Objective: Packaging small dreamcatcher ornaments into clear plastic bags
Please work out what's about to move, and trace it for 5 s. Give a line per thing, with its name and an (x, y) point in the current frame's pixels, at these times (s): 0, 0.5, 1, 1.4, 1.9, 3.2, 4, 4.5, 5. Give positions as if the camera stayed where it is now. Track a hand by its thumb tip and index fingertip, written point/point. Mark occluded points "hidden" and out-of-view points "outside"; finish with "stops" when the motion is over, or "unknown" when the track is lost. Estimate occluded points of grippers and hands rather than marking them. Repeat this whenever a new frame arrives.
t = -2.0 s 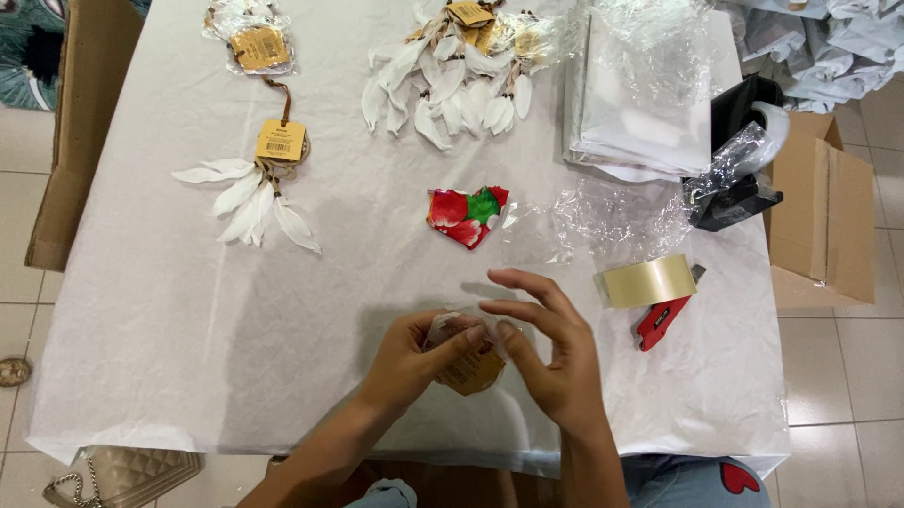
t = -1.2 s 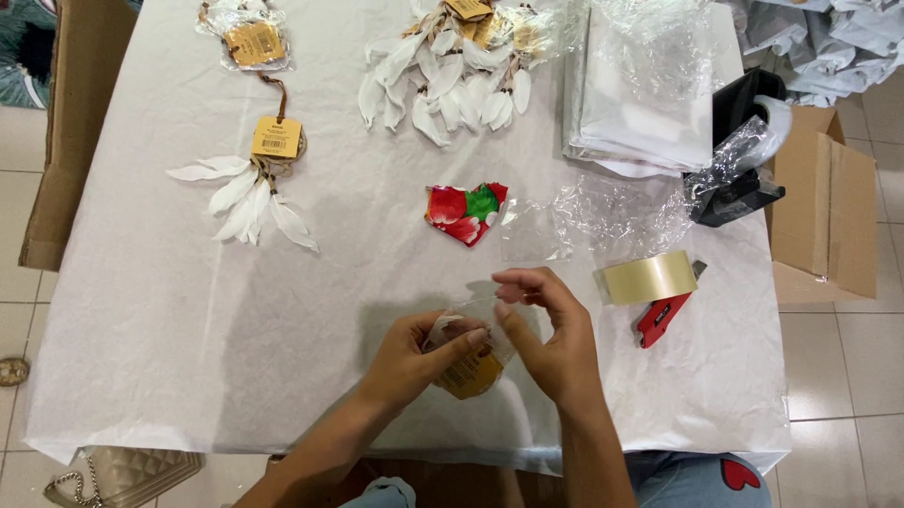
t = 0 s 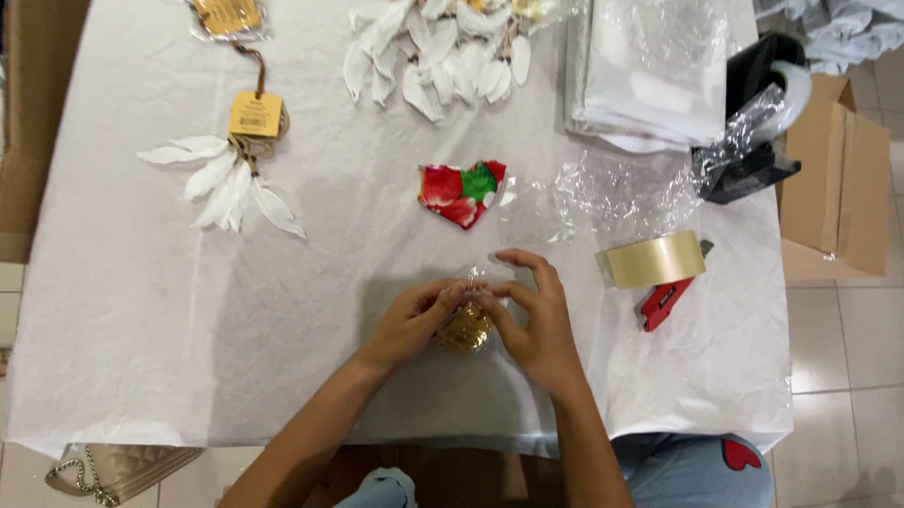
bagged dreamcatcher with yellow tag: (466, 320) (461, 315) (462, 303) (468, 302) (470, 302) (462, 298) stops
left hand: (467, 280)/(486, 283) (477, 273)/(479, 270) (464, 259)/(465, 274) (465, 258)/(466, 273) (465, 255)/(466, 270) (455, 252)/(453, 256) (454, 260)/(466, 251) (462, 267)/(462, 249) (462, 271)/(460, 250)
right hand: (478, 297)/(482, 299) (468, 309)/(480, 321) (484, 294)/(493, 283) (493, 269)/(497, 262) (494, 268)/(493, 269) (486, 266)/(487, 246) (475, 273)/(481, 272) (478, 272)/(485, 264) (465, 274)/(478, 281)

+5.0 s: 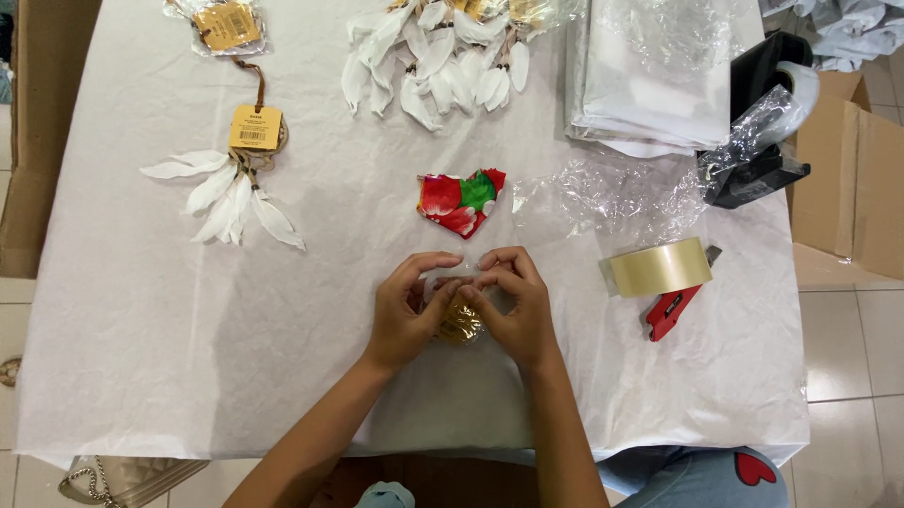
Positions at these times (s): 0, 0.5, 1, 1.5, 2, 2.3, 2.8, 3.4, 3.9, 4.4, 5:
left hand: (458, 283)/(456, 262) (456, 280)/(452, 259) (459, 281)/(454, 262) (454, 282)/(451, 263) (454, 280)/(451, 261) (455, 279)/(452, 260) (454, 282)/(452, 262) (460, 289)/(459, 267) (468, 298)/(467, 271) (473, 305)/(480, 289) (464, 293)/(460, 291)
right hand: (461, 286)/(475, 293) (480, 275)/(485, 275) (480, 267)/(489, 282) (476, 273)/(488, 267) (476, 279)/(483, 268) (471, 279)/(484, 266) (488, 272)/(485, 268) (483, 282)/(504, 243) (490, 290)/(493, 251) (486, 296)/(490, 249) (482, 290)/(498, 256)

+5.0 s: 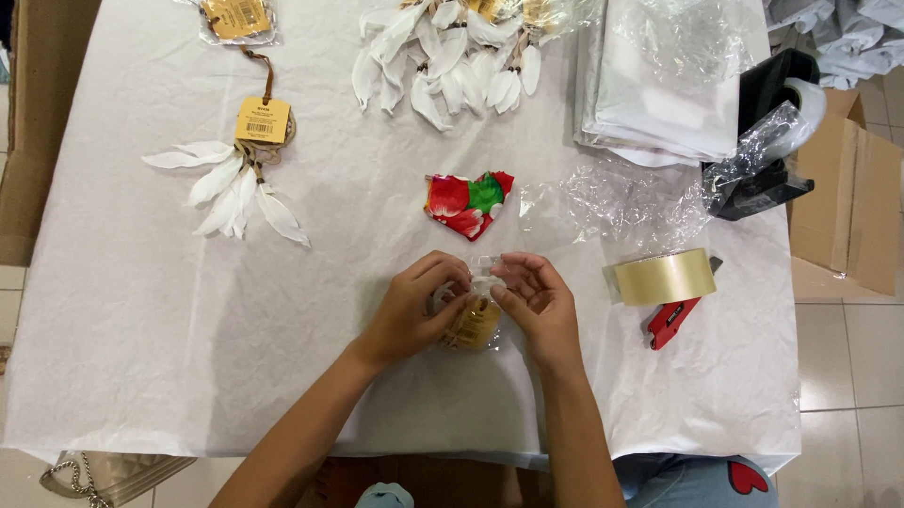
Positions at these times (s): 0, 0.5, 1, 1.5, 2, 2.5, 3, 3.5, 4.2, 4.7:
bagged dreamcatcher with yellow tag: (475, 316) (468, 315) (467, 319) (462, 321) (461, 318) (461, 317) (458, 317) (456, 316) (455, 313) (457, 305)
left hand: (471, 293)/(467, 291) (455, 275)/(467, 256) (456, 331)/(458, 322) (453, 322)/(445, 304) (453, 316)/(448, 293) (450, 321)/(444, 294) (449, 321)/(445, 294) (443, 322)/(441, 286) (442, 318)/(455, 290) (460, 338)/(451, 305)
right hand: (488, 291)/(504, 257) (490, 284)/(499, 273) (487, 291)/(488, 287) (487, 322)/(475, 314) (487, 322)/(475, 316) (487, 323)/(475, 317) (478, 321)/(474, 319) (473, 321)/(470, 310) (475, 322)/(464, 313) (514, 308)/(508, 309)

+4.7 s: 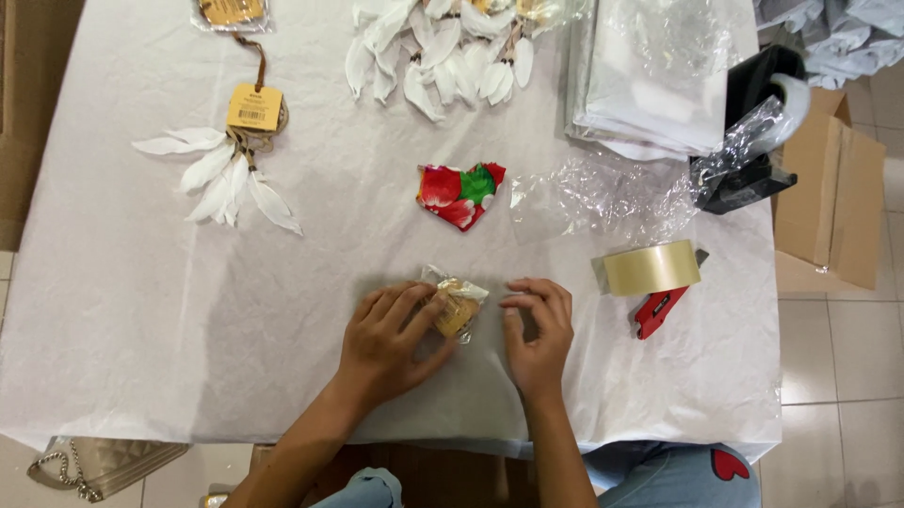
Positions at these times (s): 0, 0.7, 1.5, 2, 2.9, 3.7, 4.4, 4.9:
bagged dreamcatcher with yellow tag: (451, 303) (424, 288) (222, 5) outside (249, 2) (230, 2) stops
white-feather dreamcatcher with yellow tag: (242, 143) (242, 143) (242, 143) (242, 143) (242, 143) (242, 143) (242, 143) (307, 212)
left hand: (453, 336)/(445, 303) (421, 310)/(429, 298) (229, 64)/(233, 32) outside outside (345, 268)/(332, 206) (268, 164)/(282, 155) (364, 203)/(342, 195)

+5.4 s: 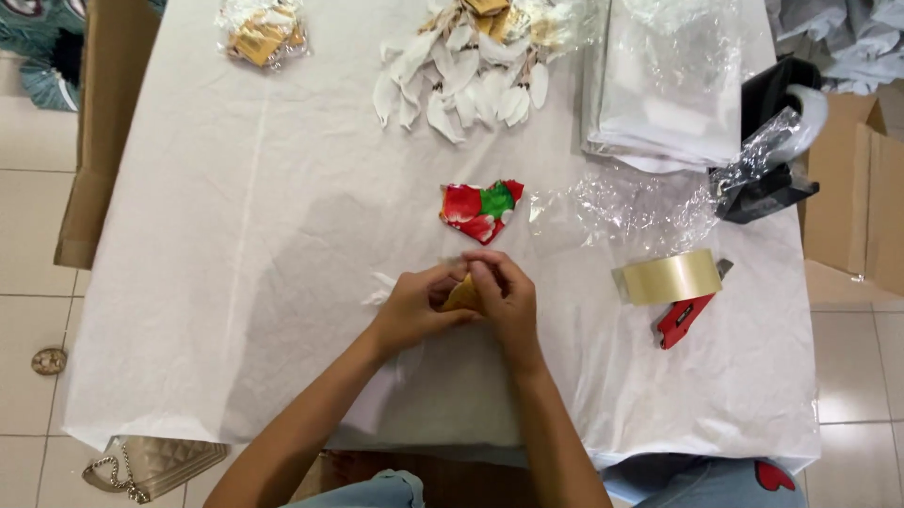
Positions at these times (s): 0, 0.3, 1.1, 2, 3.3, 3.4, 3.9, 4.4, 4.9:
white-feather dreamcatcher with yellow tag: (449, 295) (462, 299) (461, 306) (483, 275) (493, 292) (510, 276) (483, 290) (486, 321) (485, 324)
left hand: (487, 322)/(476, 285) (473, 291)/(472, 288) (465, 292)/(472, 295) (461, 284)/(460, 268) (442, 288)/(450, 287) (441, 288)/(449, 288) (427, 275)/(440, 270) (442, 289)/(444, 278) (471, 315)/(468, 297)
right hand: (476, 261)/(467, 251) (495, 256)/(499, 246) (497, 258)/(511, 250) (502, 265)/(528, 242) (490, 276)/(493, 240) (501, 266)/(511, 229) (489, 338)/(476, 334) (534, 357)/(529, 330) (506, 278)/(524, 264)

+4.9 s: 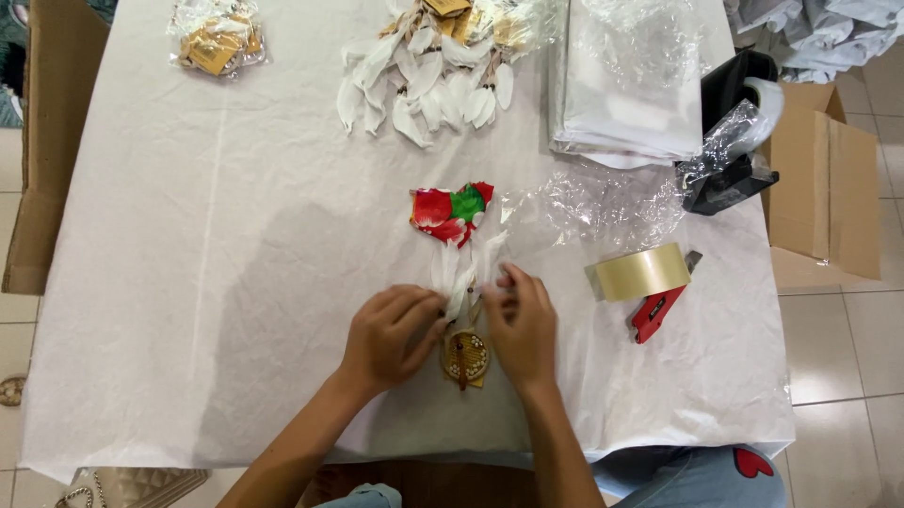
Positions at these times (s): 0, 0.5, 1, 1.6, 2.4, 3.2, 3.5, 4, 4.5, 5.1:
white-feather dreamcatcher with yellow tag: (463, 332) (460, 339) (459, 324) (468, 328) (461, 332) (470, 340) (474, 329) (479, 310) (485, 303) (485, 303)
empty clear plastic bag: (571, 210) (571, 210) (571, 210) (571, 210) (571, 210) (571, 210) (571, 210) (571, 210) (569, 218) (445, 252)
left hand: (448, 324)/(444, 306) (449, 325)/(446, 315) (461, 359)/(453, 340) (460, 351)/(465, 316) (464, 384)/(461, 337) (438, 357)/(449, 318) (418, 327)/(421, 279) (392, 305)/(392, 267) (395, 303)/(395, 269) (397, 292)/(408, 282)
right hand: (481, 284)/(499, 269) (459, 272)/(473, 270) (492, 255)/(512, 233) (500, 319)/(507, 284) (479, 287)/(537, 238) (458, 368)/(471, 335) (465, 362)/(468, 331) (506, 295)/(498, 285) (523, 272)/(532, 234) (457, 337)/(427, 323)

